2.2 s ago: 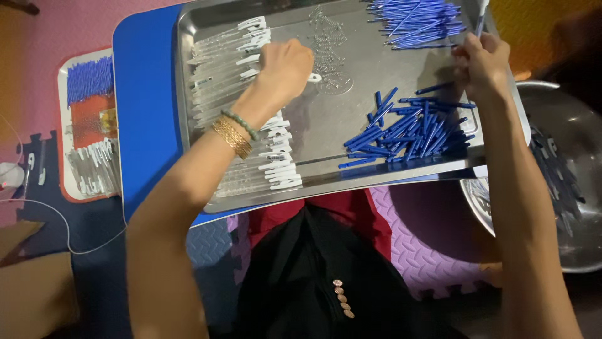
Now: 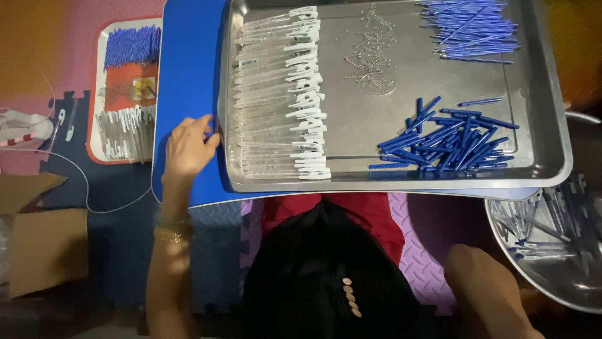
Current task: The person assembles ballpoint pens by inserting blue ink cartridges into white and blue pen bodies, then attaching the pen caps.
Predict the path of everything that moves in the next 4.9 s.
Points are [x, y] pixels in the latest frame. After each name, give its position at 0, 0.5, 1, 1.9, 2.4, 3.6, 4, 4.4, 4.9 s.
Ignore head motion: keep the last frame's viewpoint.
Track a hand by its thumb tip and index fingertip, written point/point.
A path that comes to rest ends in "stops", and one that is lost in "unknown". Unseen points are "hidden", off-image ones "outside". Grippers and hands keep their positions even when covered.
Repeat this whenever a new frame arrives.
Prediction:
clear pen with white clip and blue button: hidden hidden hidden [430, 129] [437, 132] [407, 179] [426, 163] [412, 170] [426, 104]
clear pen with white clip: hidden [199, 98] [194, 93] [333, 130] [343, 140] [345, 148] [351, 149] [352, 149] [359, 174]
left hand: [215, 135]/[210, 119] [198, 129]/[196, 119] [186, 124]/[184, 106] [337, 148]/[340, 123] [349, 154]/[351, 127] [355, 157]/[355, 133] [364, 160]/[362, 132] [364, 160]/[364, 131] [368, 185]/[381, 141]

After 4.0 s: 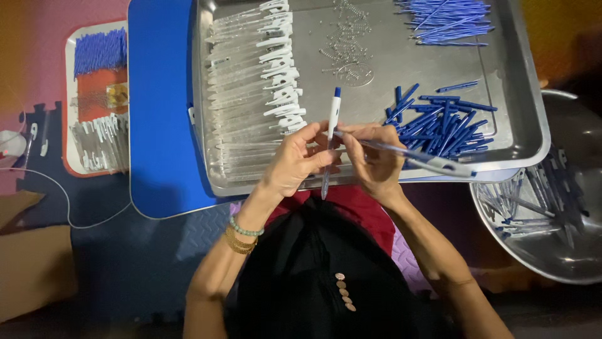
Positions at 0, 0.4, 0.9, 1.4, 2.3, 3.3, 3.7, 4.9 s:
clear pen with white clip and blue button: [406, 153] [393, 162] [402, 94] [443, 57] [409, 89] [478, 17] [519, 17] hidden
clear pen with white clip: [330, 144] [332, 144] [341, 169] [345, 185] [338, 168] [316, 32] [279, 36] hidden
thin blue ink refill: hidden hidden hidden hidden [379, 122] [415, 46] [457, 40] [440, 51]
left hand: [344, 155]/[341, 126] [344, 155]/[343, 125] [350, 180]/[361, 133] [354, 196]/[366, 139] [351, 175]/[370, 124] [323, 58]/[325, 44] [289, 37]/[297, 29] [197, 125]/[180, 105]
right hand: [339, 134]/[350, 133] [343, 142]/[346, 144] [365, 115]/[356, 122] [416, 75]/[404, 89] [385, 108]/[377, 116] [457, 16]/[450, 24] [497, 9]/[482, 21] unknown

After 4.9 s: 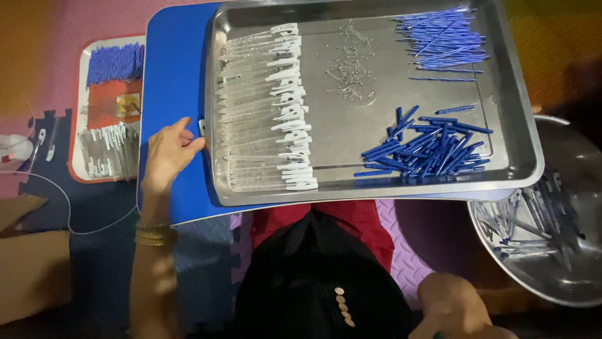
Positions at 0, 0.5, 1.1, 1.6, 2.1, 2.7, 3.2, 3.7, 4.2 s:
clear pen with white clip and blue button: hidden hidden [502, 239] [398, 161] [402, 163] [401, 177] [422, 164] [387, 116] [424, 93]
clear pen with white clip: [204, 141] [190, 157] [240, 162] [312, 175] [316, 174] [318, 177] [326, 179] [333, 195] [333, 209]
dark blue pen plunger: hidden hidden hidden hidden hidden hidden hidden [355, 148] [383, 132]
left hand: [207, 139]/[191, 120] [194, 146]/[189, 133] [240, 158]/[249, 133] [315, 177]/[322, 152] [324, 178]/[331, 153] [329, 181]/[330, 152] [332, 180]/[341, 156] [337, 197]/[350, 151] [342, 207]/[357, 159]

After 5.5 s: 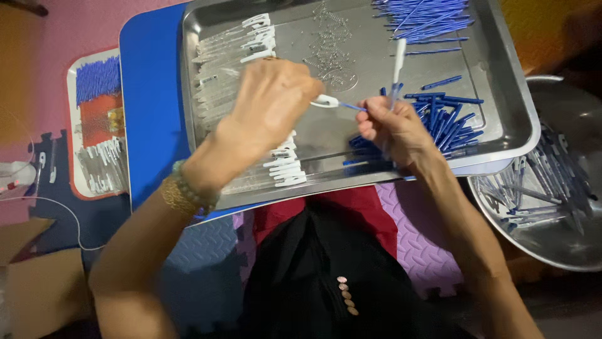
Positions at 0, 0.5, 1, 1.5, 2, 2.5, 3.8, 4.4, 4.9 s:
clear pen with white clip and blue button: [395, 89] [418, 70] [407, 69] [461, 37] [424, 38] [320, 106] [286, 73] [597, 63] hidden
clear pen with white clip: [287, 94] [275, 80] [320, 92] [309, 73] [230, 71] hidden hidden hidden hidden
thin blue ink refill: [352, 106] [372, 91] [378, 93] hidden hidden hidden hidden hidden hidden
left hand: [310, 93]/[307, 95] [290, 85]/[287, 92] [321, 86]/[337, 95] [328, 78]/[330, 70] [247, 77]/[245, 52] [247, 95]/[245, 69] [305, 146]/[302, 131] [323, 157]/[323, 157] [234, 180]/[233, 173]
right hand: [369, 105]/[360, 107] [392, 90]/[388, 89] [383, 92]/[377, 91] [462, 45]/[462, 50] [442, 50]/[431, 35] [316, 118]/[322, 105] [293, 80]/[292, 75] [580, 58]/[590, 95] [529, 174]/[539, 193]

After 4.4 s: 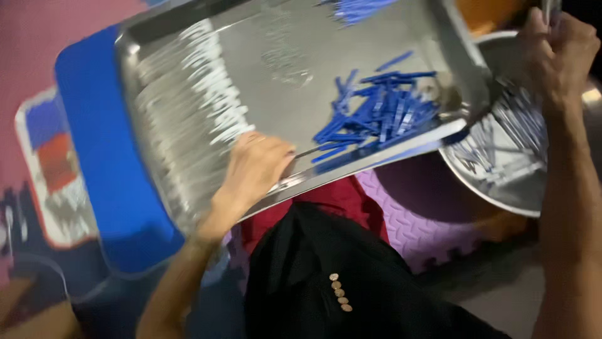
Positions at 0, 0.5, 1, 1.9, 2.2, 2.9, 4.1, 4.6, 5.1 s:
clear pen with white clip and blue button: [550, 14] hidden hidden hidden hidden hidden [95, 120] [122, 148] [260, 184]
bunch of clear and white pens: [484, 146] [484, 146] [472, 123] [508, 136] [588, 120] [111, 138] [137, 160] stops
left hand: [291, 153]/[292, 153] [201, 193]/[198, 186] [208, 189]/[207, 184] [146, 189]/[142, 185] [104, 177]/[100, 173] [7, 163]/[32, 128] [87, 133]/[87, 118] [127, 207]/[80, 181] [205, 251]/[151, 202]
right hand: [534, 10]/[548, 48] [501, 133]/[513, 150] [454, 141]/[485, 118] [496, 142]/[506, 141] [560, 115]/[569, 107] [88, 171]/[97, 156] [74, 135]/[88, 107] [118, 167]/[115, 144] [264, 198]/[255, 180]

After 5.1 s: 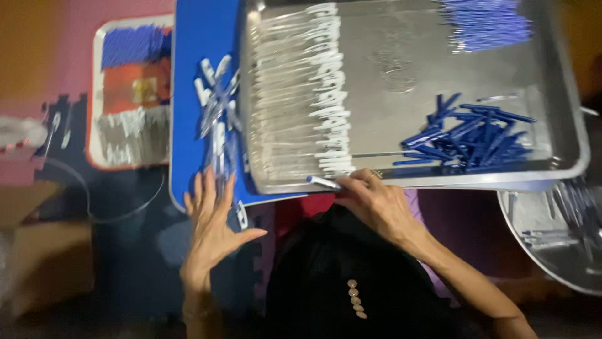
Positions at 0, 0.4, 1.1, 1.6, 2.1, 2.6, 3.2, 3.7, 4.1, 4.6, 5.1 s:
clear pen with white clip and blue button: [340, 187] [449, 172] [595, 108] [596, 113] [464, 144] [387, 208] [465, 146] [468, 153] [474, 156] [452, 200] [456, 189]
clear pen with white clip and blue button: [237, 193] [237, 193] [223, 190] [210, 211] [341, 173] [335, 155] [357, 171] [363, 169] [366, 169] [368, 169] [372, 167]
large rectangular steel tray: [406, 77] [406, 77] [390, 90] [398, 85] [436, 80] stops
left hand: [265, 236]/[232, 175] [260, 229]/[241, 198] [234, 205]/[231, 190] [221, 227]/[210, 209] [323, 189]/[328, 170] [362, 150]/[360, 130] [363, 151]/[384, 146] [372, 151]/[387, 145] [374, 155]/[387, 147] [376, 156]/[388, 142] [381, 151]/[392, 143]
right hand: [340, 202]/[338, 182] [457, 172]/[466, 163] [593, 109]/[592, 115] [588, 120]/[584, 124] [450, 155]/[429, 135] [380, 197]/[373, 180] [421, 153]/[432, 145] [408, 153]/[419, 150] [412, 152]/[422, 153] [392, 166]/[400, 168] [397, 164]/[399, 170]

